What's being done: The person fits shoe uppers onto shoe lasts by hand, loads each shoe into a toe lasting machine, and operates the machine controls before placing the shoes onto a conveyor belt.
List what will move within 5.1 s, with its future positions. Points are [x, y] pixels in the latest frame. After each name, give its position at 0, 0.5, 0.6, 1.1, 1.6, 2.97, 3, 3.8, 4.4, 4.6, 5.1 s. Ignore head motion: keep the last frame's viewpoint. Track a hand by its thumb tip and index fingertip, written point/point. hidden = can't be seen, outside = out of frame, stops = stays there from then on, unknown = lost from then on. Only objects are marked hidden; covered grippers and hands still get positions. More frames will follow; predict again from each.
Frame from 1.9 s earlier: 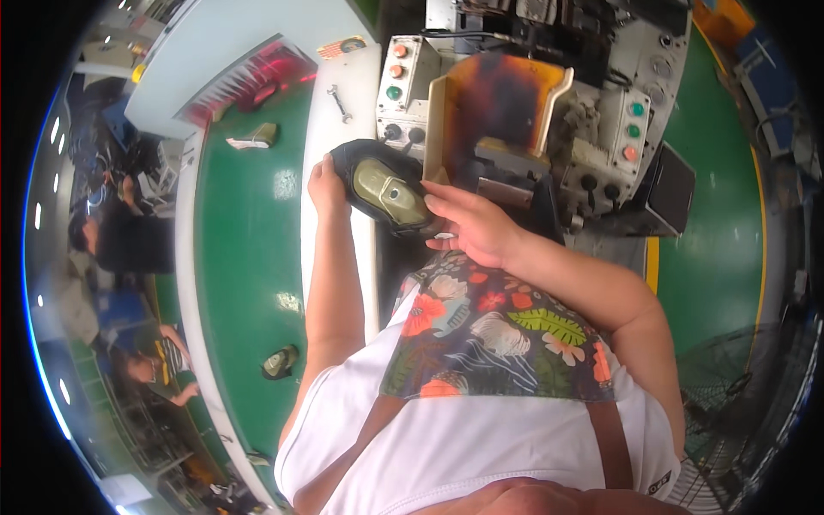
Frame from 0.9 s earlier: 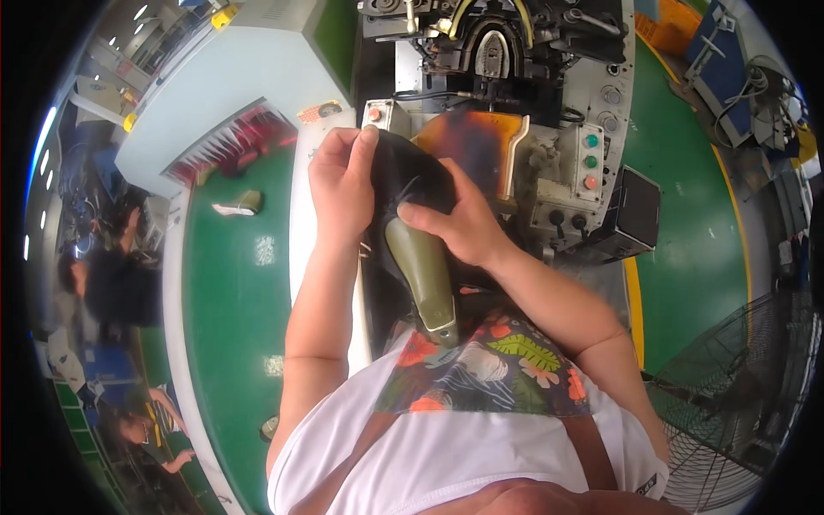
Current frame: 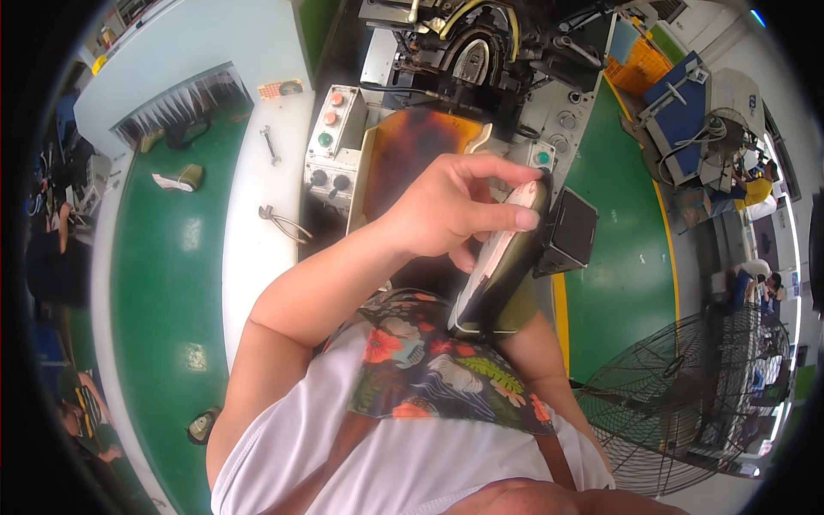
olive green shoe last: [505, 277] [446, 259] [439, 261] [431, 251] [452, 169] [468, 105] [467, 105] [462, 96] [464, 104] stops
black shoe upper: [518, 257] [453, 178] [450, 178] [447, 170] [453, 109] [481, 57] [481, 57] [477, 51] [480, 58] stops
left hand: [522, 219]/[530, 181] [456, 131]/[451, 132] [447, 137]/[438, 138] [428, 128]/[426, 134] [439, 105]/[443, 121] [440, 64]/[443, 80] [440, 65]/[443, 79] [441, 52]/[447, 66] [436, 72]/[448, 82] [432, 72]/[444, 81] [431, 82]/[441, 91]
right hand: [514, 224]/[480, 210] [459, 196]/[458, 172] [448, 201]/[453, 172] [445, 194]/[443, 176] [475, 110]/[457, 115] [496, 69]/[484, 79] [497, 68]/[484, 80] [497, 61]/[477, 76] [492, 80]/[474, 98] [489, 81]/[470, 98] [493, 100]/[480, 105]

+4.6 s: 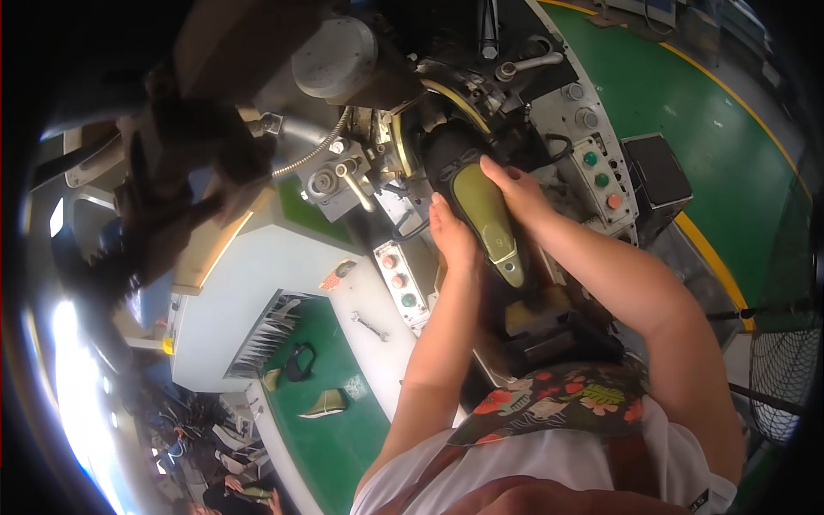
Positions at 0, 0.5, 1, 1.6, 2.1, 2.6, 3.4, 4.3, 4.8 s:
left hand: [436, 195]/[453, 189] [444, 202]/[459, 201] [445, 203]/[459, 199] [444, 201]/[459, 202] [444, 201]/[462, 196] [451, 210]/[462, 199] [433, 300]/[394, 298] [426, 281]/[381, 266] [432, 295]/[390, 288]
right hand: [487, 161]/[487, 182] [507, 168]/[501, 180] [510, 172]/[501, 175] [509, 170]/[503, 179] [507, 168]/[499, 179] [508, 175]/[498, 186] [549, 247]/[551, 232] [547, 253]/[550, 241] [547, 252]/[550, 242]

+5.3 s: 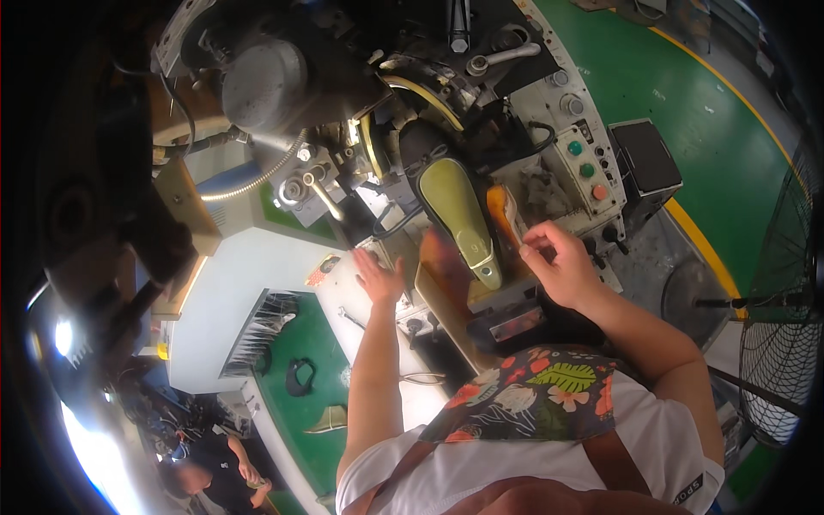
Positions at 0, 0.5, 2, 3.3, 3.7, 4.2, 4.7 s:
left hand: [398, 260]/[357, 248] [419, 333]/[390, 328] [402, 282]/[367, 272] [424, 334]/[395, 331] [451, 303]/[429, 297] [522, 329]/[511, 305] [545, 327]/[546, 311]

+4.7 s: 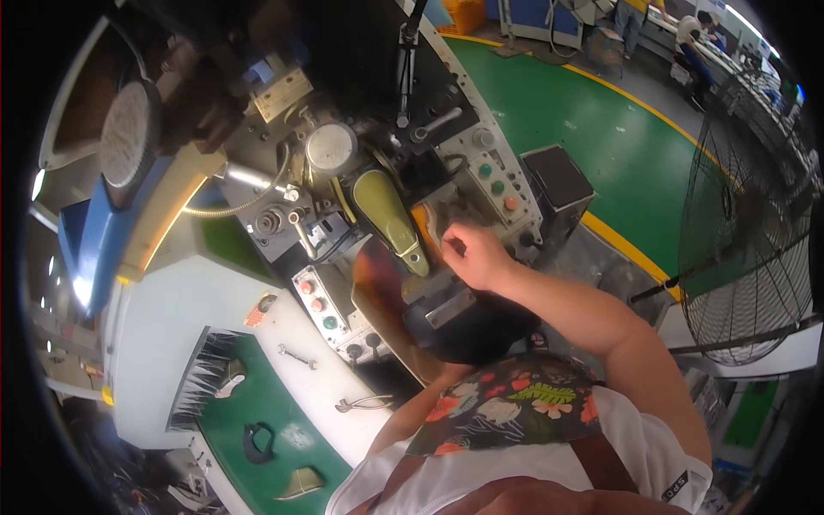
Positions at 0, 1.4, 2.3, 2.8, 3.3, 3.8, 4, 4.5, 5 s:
olive green shoe last: [389, 219] [389, 219] [389, 219] [377, 217] [459, 343] [435, 400] [434, 423] [438, 455] [421, 504]
black shoe upper: [359, 176] [359, 176] [359, 176] [353, 174] [438, 280] [425, 335] [422, 391] [414, 443] [397, 498]
left hand: [482, 335]/[481, 322] [429, 260]/[358, 246] [430, 258]/[354, 242] [414, 256]/[354, 231] [471, 384]/[420, 339] [456, 430]/[420, 388] [399, 417]/[414, 389] [424, 424]/[409, 402] outside/[420, 504]
right hand: [445, 245]/[448, 243] [453, 283]/[453, 277] [446, 267]/[448, 261] [450, 269]/[453, 265] [449, 237]/[418, 248] [424, 264]/[374, 294] [403, 311]/[376, 344] [407, 411]/[392, 422] [400, 334]/[383, 318]

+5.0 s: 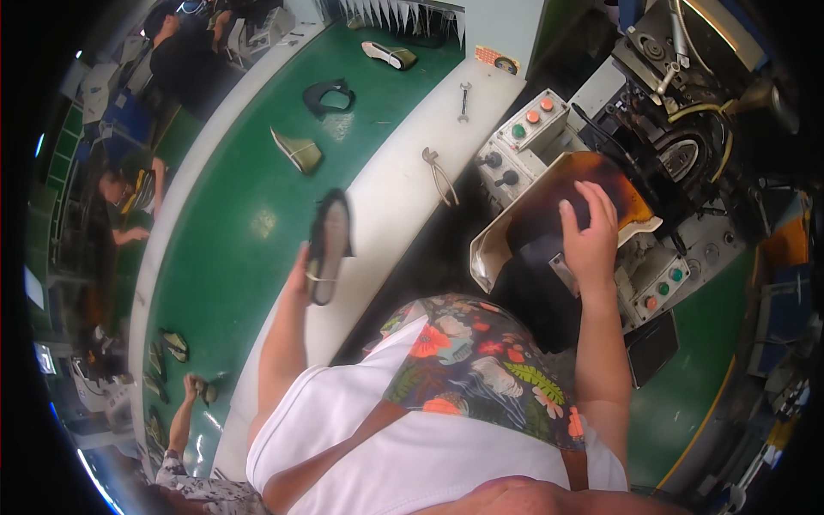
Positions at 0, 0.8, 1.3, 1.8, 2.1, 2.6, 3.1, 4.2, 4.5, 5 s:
olive green shoe last: [328, 251] [234, 299] stops
black shoe upper: [332, 225] [224, 289] stops
olive green shoe last: [299, 151] [299, 151] [299, 151] [299, 151] [299, 151] [299, 151] [299, 151] hidden hidden [419, 110]
black shoe upper: [327, 97] [327, 97] [327, 97] [358, 113] [399, 156] [429, 150] [475, 220] [462, 205] [451, 210] hidden
metal lasting pliers: [439, 175] [439, 175] [439, 175] [439, 175] [439, 175] [436, 161] [453, 115] stops
left hand: [304, 246]/[324, 249] [350, 186]/[345, 194] [357, 121]/[342, 111] [383, 124]/[379, 128] [382, 170]/[382, 164] [423, 217]/[444, 185] [403, 114]/[395, 93] [354, 149]/[347, 144] [357, 142]/[360, 132] [377, 88]/[422, 71]
right hand: [563, 207]/[577, 188] [559, 222]/[570, 215] [566, 230]/[576, 222] [529, 216]/[541, 198] [388, 211]/[398, 187] [481, 213]/[474, 209] [503, 278]/[500, 271] [461, 214]/[461, 208] [432, 210]/[435, 197] [417, 197]/[460, 149]

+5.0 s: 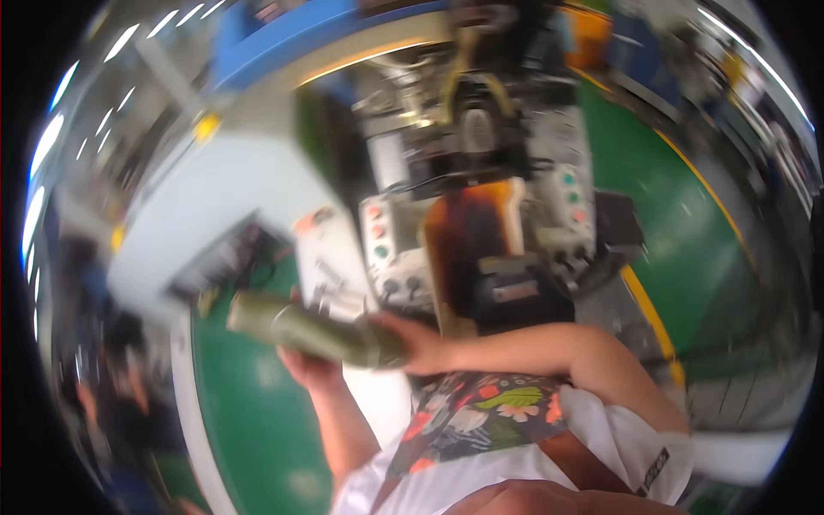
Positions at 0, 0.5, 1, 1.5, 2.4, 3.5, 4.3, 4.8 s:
olive green shoe last: [315, 332] [364, 337] [379, 343] [394, 344] [422, 326] [468, 344] [585, 297] [575, 298]
black shoe upper: hidden hidden hidden [359, 356] [364, 328] [412, 296] [578, 281] [521, 247]
left hand: [276, 345]/[285, 301] [352, 315]/[324, 270] [311, 336]/[299, 321] [292, 372]/[289, 355] [320, 328]/[326, 323] [357, 280]/[363, 284] [567, 254]/[560, 219] [497, 188]/[503, 193]
right hand: [380, 376]/[364, 319] [449, 364]/[429, 335] [453, 368]/[446, 352] [445, 303]/[444, 319] [453, 300]/[432, 305] [439, 322]/[426, 302] [543, 241]/[515, 242] [538, 238]/[511, 226]

